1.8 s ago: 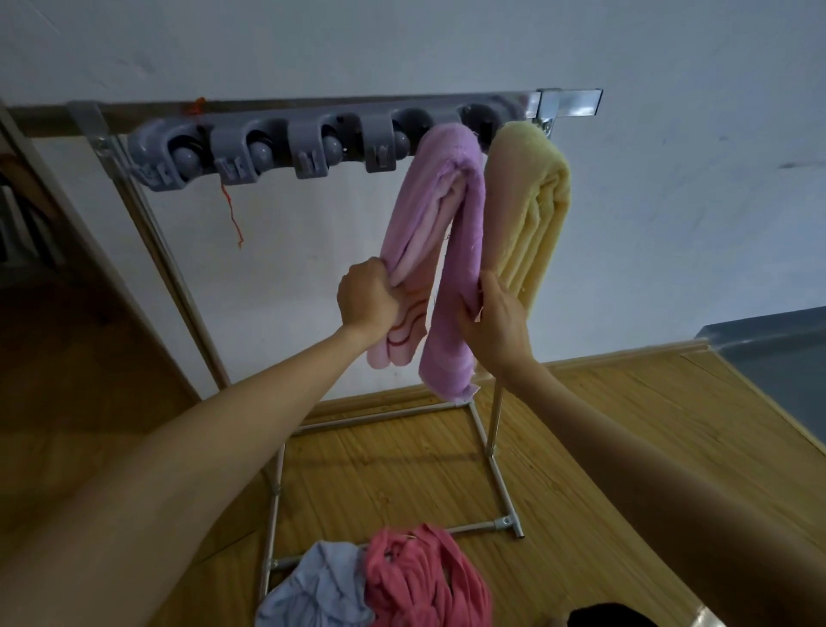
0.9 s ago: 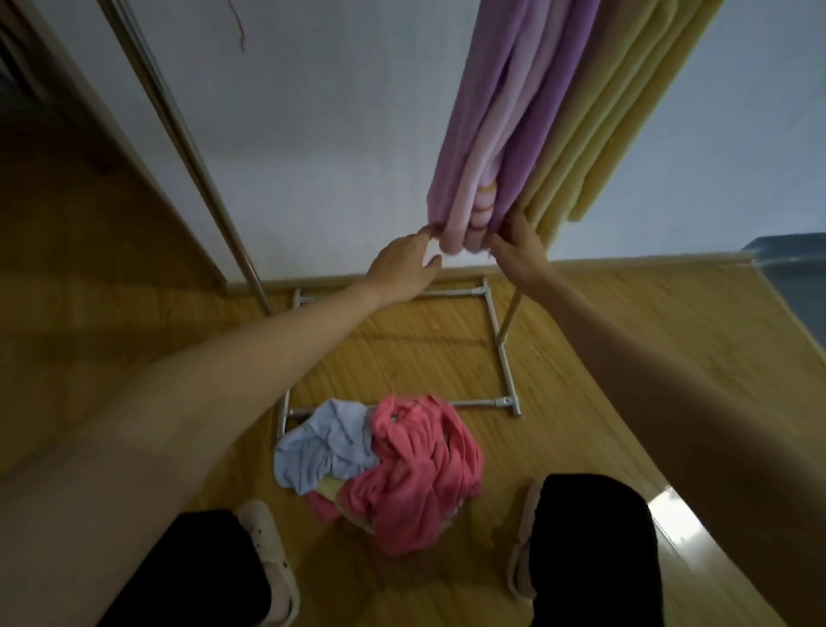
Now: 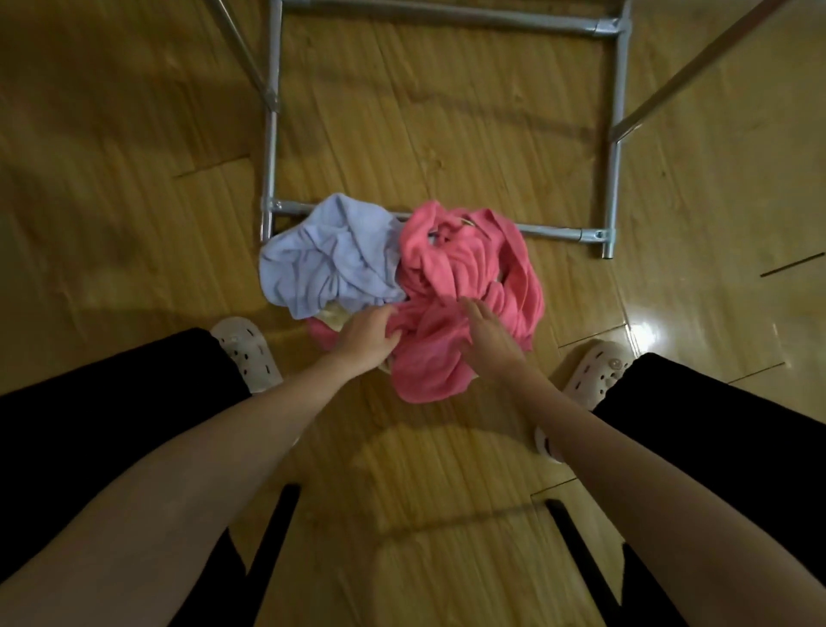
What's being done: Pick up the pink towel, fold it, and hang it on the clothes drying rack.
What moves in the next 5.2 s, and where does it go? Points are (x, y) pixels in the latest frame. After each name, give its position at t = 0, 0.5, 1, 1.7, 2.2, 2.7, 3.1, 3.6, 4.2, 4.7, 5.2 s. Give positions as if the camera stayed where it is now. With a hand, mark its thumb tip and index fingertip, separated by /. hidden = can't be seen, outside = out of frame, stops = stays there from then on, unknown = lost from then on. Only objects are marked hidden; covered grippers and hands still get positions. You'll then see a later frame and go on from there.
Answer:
left hand: (397, 333)/(396, 321) (433, 339)/(434, 332) (420, 369)/(417, 372) unknown
right hand: (467, 343)/(462, 300) (470, 334)/(469, 331) (523, 386)/(505, 379) unknown

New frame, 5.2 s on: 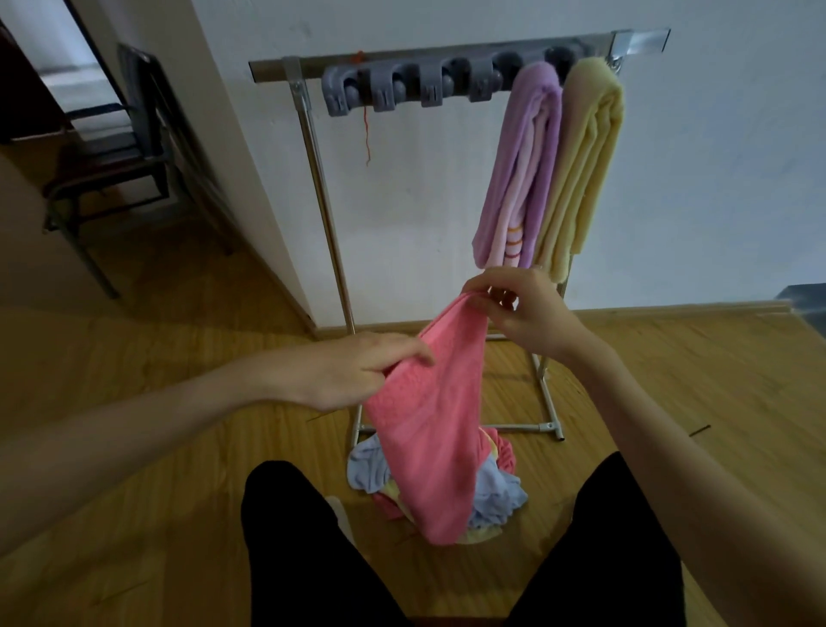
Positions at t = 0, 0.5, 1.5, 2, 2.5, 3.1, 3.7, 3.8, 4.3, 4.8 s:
pink towel: (436, 420) (461, 413) (460, 384) (460, 394) (456, 379) (436, 374) (434, 386) (425, 394) (411, 390) (444, 373)
left hand: (405, 379)/(443, 364) (436, 372)/(440, 367) (466, 294)/(450, 299) (470, 284)/(451, 296) (461, 297)/(445, 277) (434, 403)/(428, 385) (433, 380)/(427, 382) (445, 363)/(435, 372) (452, 366)/(436, 375) (420, 376)/(403, 380)
right hand: (479, 300)/(461, 295) (482, 301)/(463, 292) (479, 291)/(482, 283) (486, 289)/(478, 281) (478, 272)/(471, 259) (455, 246)/(449, 239) (530, 362)/(535, 354) (509, 389)/(515, 384) (469, 395)/(437, 372) (500, 352)/(512, 350)

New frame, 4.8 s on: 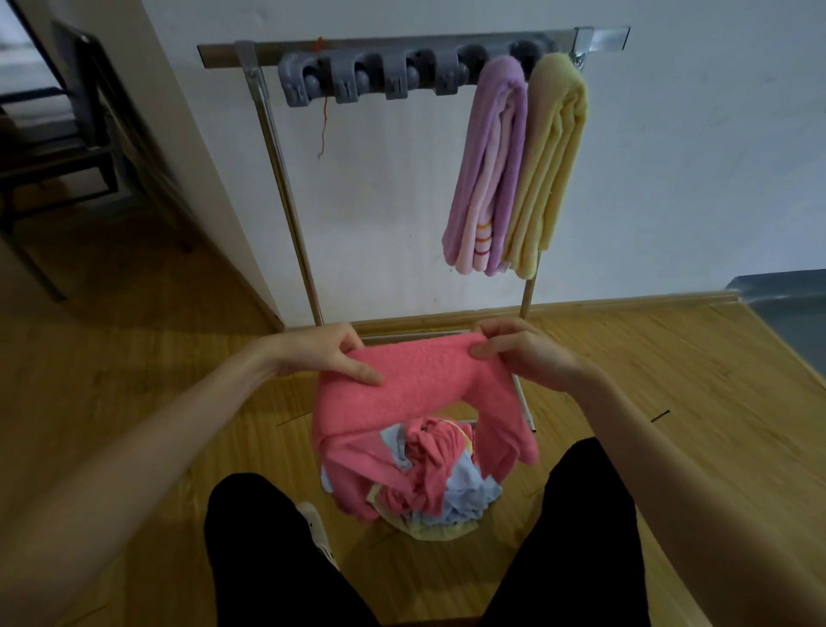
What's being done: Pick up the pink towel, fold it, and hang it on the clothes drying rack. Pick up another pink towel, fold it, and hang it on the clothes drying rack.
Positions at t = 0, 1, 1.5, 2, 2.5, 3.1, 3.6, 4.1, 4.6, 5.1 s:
pink towel: hidden (430, 149) (432, 44) (441, 37) (441, 84) (438, 159) (418, 207) (407, 252) (435, 185) (435, 185)
left hand: (388, 384)/(371, 388) (395, 253)/(414, 247) (374, 85)/(405, 61) (405, 76)/(421, 56) (406, 132)/(434, 94) (436, 245)/(407, 215) (402, 251)/(388, 252) (414, 288)/(408, 282) (401, 402)/(398, 395) (420, 438)/(430, 433)
right hand: (470, 355)/(482, 353) (488, 222)/(455, 227) (487, 72)/(471, 71) (469, 101)/(467, 77) (473, 152)/(461, 133) (457, 197)/(468, 194) (442, 231)/(452, 219) (447, 275)/(455, 256) (448, 409)/(448, 393) (427, 454)/(434, 459)

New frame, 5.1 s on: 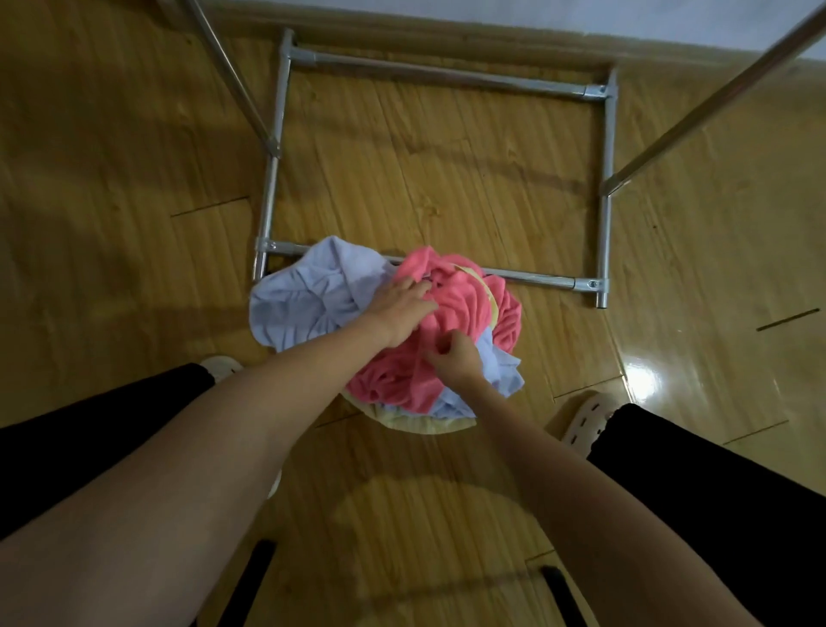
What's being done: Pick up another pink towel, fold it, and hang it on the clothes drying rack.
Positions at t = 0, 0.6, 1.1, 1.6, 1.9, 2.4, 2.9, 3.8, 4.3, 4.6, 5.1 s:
pink towel: (426, 330) (413, 385) hidden hidden hidden hidden hidden hidden hidden hidden hidden
left hand: (418, 311)/(437, 300) (391, 287)/(390, 293) unknown
right hand: (425, 342)/(436, 352) (445, 381)/(465, 392) (643, 578)/(663, 597) outside unknown

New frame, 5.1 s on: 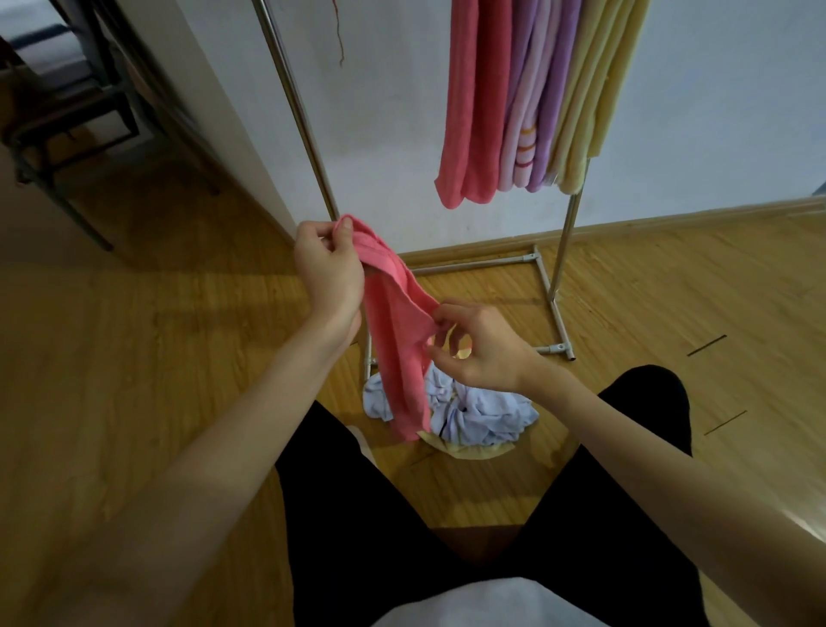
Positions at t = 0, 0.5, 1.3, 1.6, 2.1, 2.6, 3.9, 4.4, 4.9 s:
pink towel: (398, 323) (407, 328) (432, 335) (454, 351) (475, 366) (473, 347) (454, 329) (433, 302) (454, 284)
left hand: (339, 220)/(344, 225) (324, 229)/(326, 233) (357, 254)/(362, 249) (418, 300)/(449, 273) (421, 355)/(459, 355) (452, 300)/(456, 309) (480, 223)/(461, 224) (425, 356)/(418, 317) (440, 355)/(436, 350)
right hand: (426, 344)/(429, 337) (456, 259)/(462, 263) (508, 230)/(513, 219) (511, 240)/(493, 239) (491, 251)/(473, 251) (509, 239)/(493, 237) (480, 226)/(469, 207) (451, 206)/(441, 188) (527, 158)/(525, 136)

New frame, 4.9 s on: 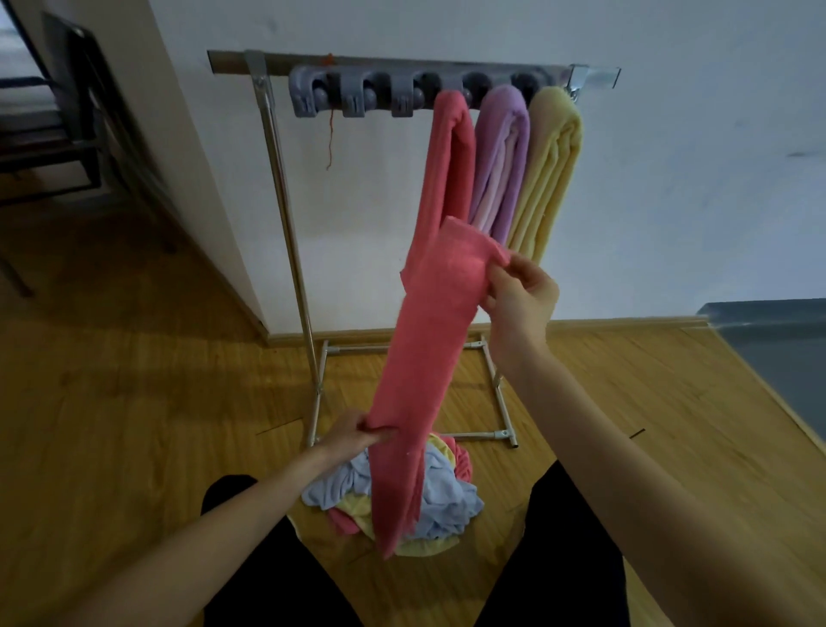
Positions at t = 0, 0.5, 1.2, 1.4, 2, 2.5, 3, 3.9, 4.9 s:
pink towel: (419, 368) (384, 436) (416, 411) (429, 378) (442, 254) (460, 70) (467, 47) (455, 105) (477, 124)
left hand: (399, 437)/(394, 431) (404, 406)/(409, 405) (406, 388)/(417, 398) (399, 376)/(419, 360) (392, 261)/(423, 252) (407, 81)/(436, 58) (416, 87)/(445, 45) (422, 165)/(440, 108) (462, 186)/(444, 182)
right hand: (489, 271)/(487, 254) (459, 429)/(467, 419) (439, 403)/(446, 408) (468, 364)/(479, 368) (488, 254)/(464, 252) (514, 76)/(480, 60) (475, 91)/(485, 58) (479, 151)/(468, 142) (513, 185)/(519, 169)

